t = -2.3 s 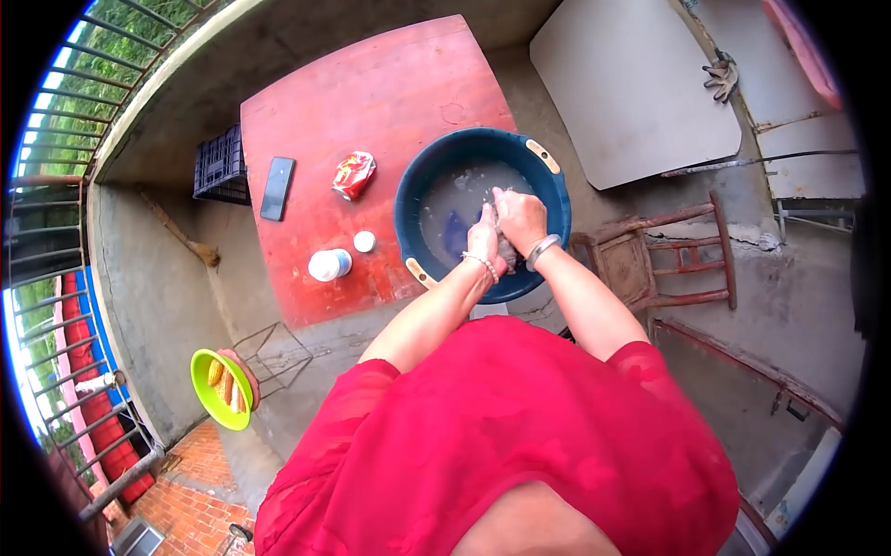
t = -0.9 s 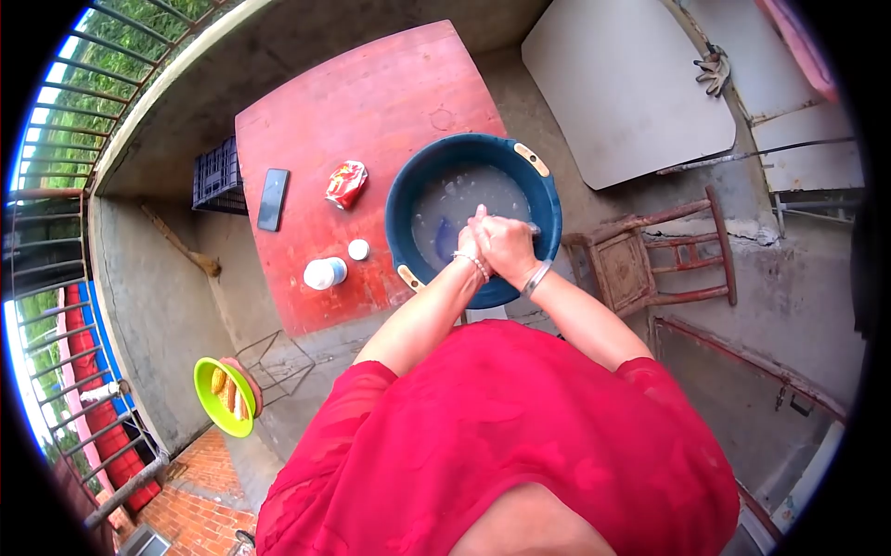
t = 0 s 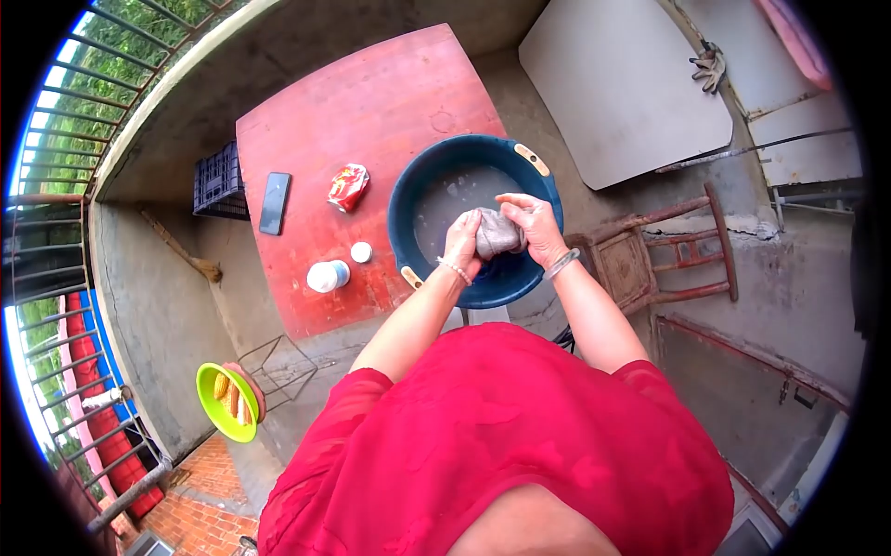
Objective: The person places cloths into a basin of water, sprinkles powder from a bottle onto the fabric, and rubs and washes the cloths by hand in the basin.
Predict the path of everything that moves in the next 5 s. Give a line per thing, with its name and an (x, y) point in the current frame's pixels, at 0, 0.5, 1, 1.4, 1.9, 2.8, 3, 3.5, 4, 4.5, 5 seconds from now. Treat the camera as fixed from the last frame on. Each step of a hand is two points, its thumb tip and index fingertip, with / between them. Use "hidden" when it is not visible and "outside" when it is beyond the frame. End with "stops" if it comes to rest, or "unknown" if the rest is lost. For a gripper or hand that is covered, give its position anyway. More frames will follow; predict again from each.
gray cloth: (497, 232) (504, 259) (531, 227) (527, 229) (525, 219) (484, 257) (493, 258) (480, 234) (506, 213) (495, 224) (491, 261)
left hand: (476, 208)/(485, 211) (485, 205)/(499, 214) (489, 214)/(489, 220) (478, 210)/(491, 218) (477, 207)/(495, 214) (474, 203)/(488, 208) (477, 202)/(490, 205) (468, 198)/(482, 204) (494, 241)/(494, 226) (469, 200)/(477, 200) (465, 201)/(483, 207)
right hand: (502, 210)/(498, 204) (484, 203)/(490, 213) (475, 223)/(484, 227) (478, 224)/(487, 230) (477, 218)/(482, 224) (457, 210)/(468, 219) (469, 198)/(476, 210) (478, 224)/(483, 206) (515, 187)/(512, 188) (517, 225)/(510, 215) (469, 211)/(475, 216)

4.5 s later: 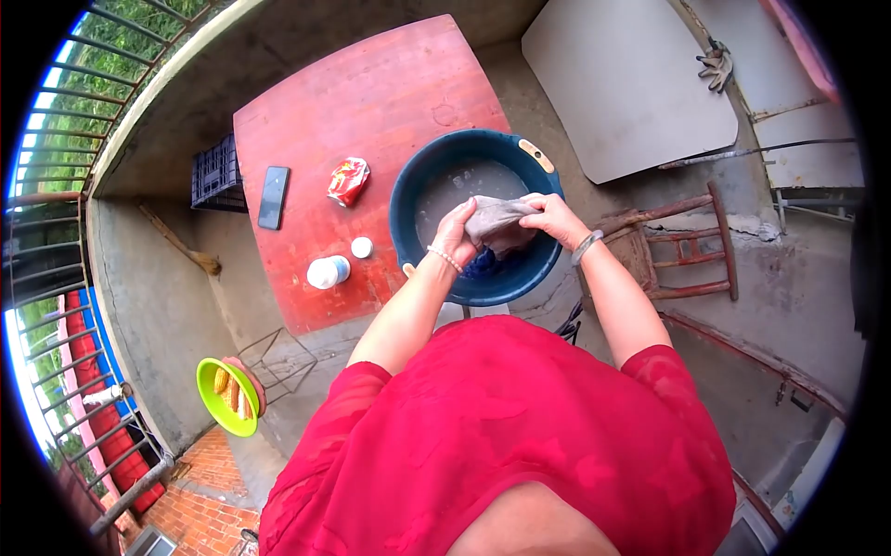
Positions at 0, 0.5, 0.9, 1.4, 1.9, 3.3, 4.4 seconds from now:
gray cloth: (498, 221) (494, 259) (496, 259) (504, 252) (491, 247) (499, 252) (495, 215)
left hand: (473, 196)/(480, 197) (468, 197)/(486, 204) (476, 200)/(496, 209) (488, 207)/(503, 216) (484, 210)/(493, 223) (473, 201)/(494, 210) (481, 204)/(499, 207)
right hand: (521, 222)/(514, 212) (473, 209)/(478, 213) (480, 210)/(485, 218) (495, 203)/(500, 213) (493, 228)/(489, 200) (476, 200)/(482, 209) (466, 220)/(477, 228)

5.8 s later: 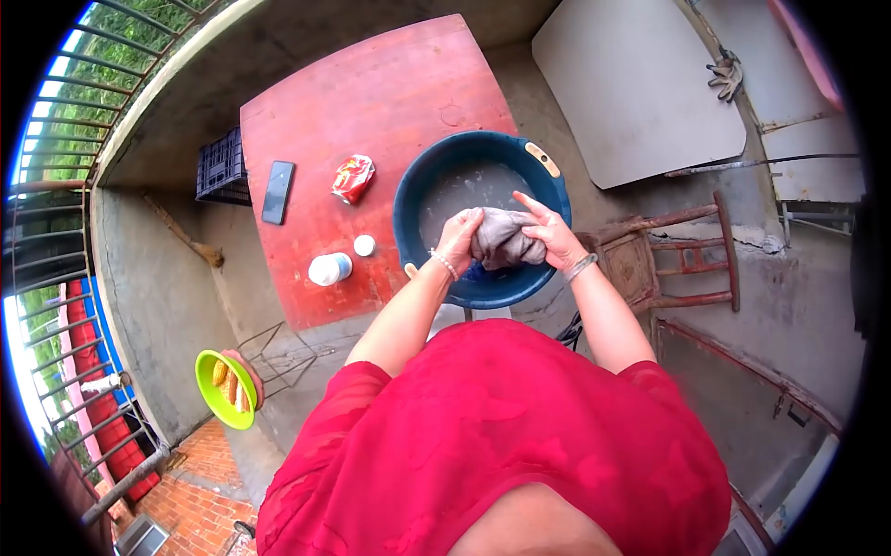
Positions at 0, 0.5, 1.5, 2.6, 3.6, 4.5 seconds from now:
gray cloth: (504, 238) (503, 260) (500, 218) (484, 218) (489, 241) (490, 258)
left hand: (480, 212)/(486, 219) (480, 207)/(499, 214) (475, 211)/(492, 218) (464, 200)/(478, 215) (479, 245)/(471, 243) (466, 205)/(479, 209)
right hand: (521, 225)/(510, 201) (485, 203)/(491, 213) (474, 218)/(481, 222) (452, 235)/(464, 237) (498, 247)/(495, 220) (468, 207)/(475, 213)

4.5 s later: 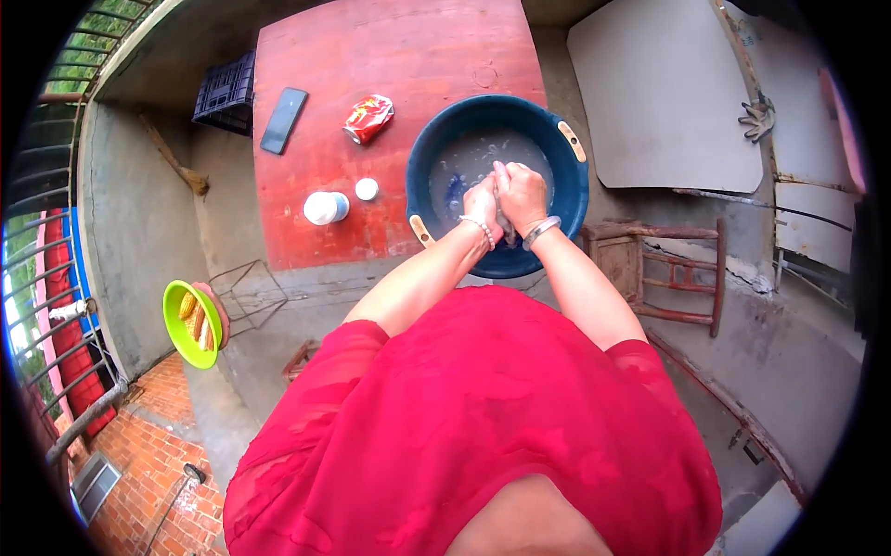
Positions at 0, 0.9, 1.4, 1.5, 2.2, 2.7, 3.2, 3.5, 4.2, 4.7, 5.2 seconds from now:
gray cloth: (504, 227) (510, 209) (511, 188) (502, 194) (503, 208) (513, 203) (481, 162) (480, 163) (469, 178) (485, 193) (499, 188)
left hand: (489, 167)/(502, 174) (494, 158)/(520, 171) (480, 174)/(490, 172) (475, 175)/(493, 175) (486, 166)/(499, 173) (495, 163)/(499, 170) (471, 189)/(463, 184) (468, 193)/(471, 193) (467, 164)/(485, 170) (471, 173)/(487, 180) (472, 157)/(483, 160)
right hand: (493, 169)/(498, 177) (528, 172)/(518, 179) (529, 170)/(532, 144) (515, 176)/(512, 148) (484, 167)/(494, 178) (525, 162)/(529, 174) (509, 181)/(508, 151) (507, 184)/(512, 166) (460, 223)/(455, 212) (478, 182)/(485, 185) (515, 159)/(522, 167)

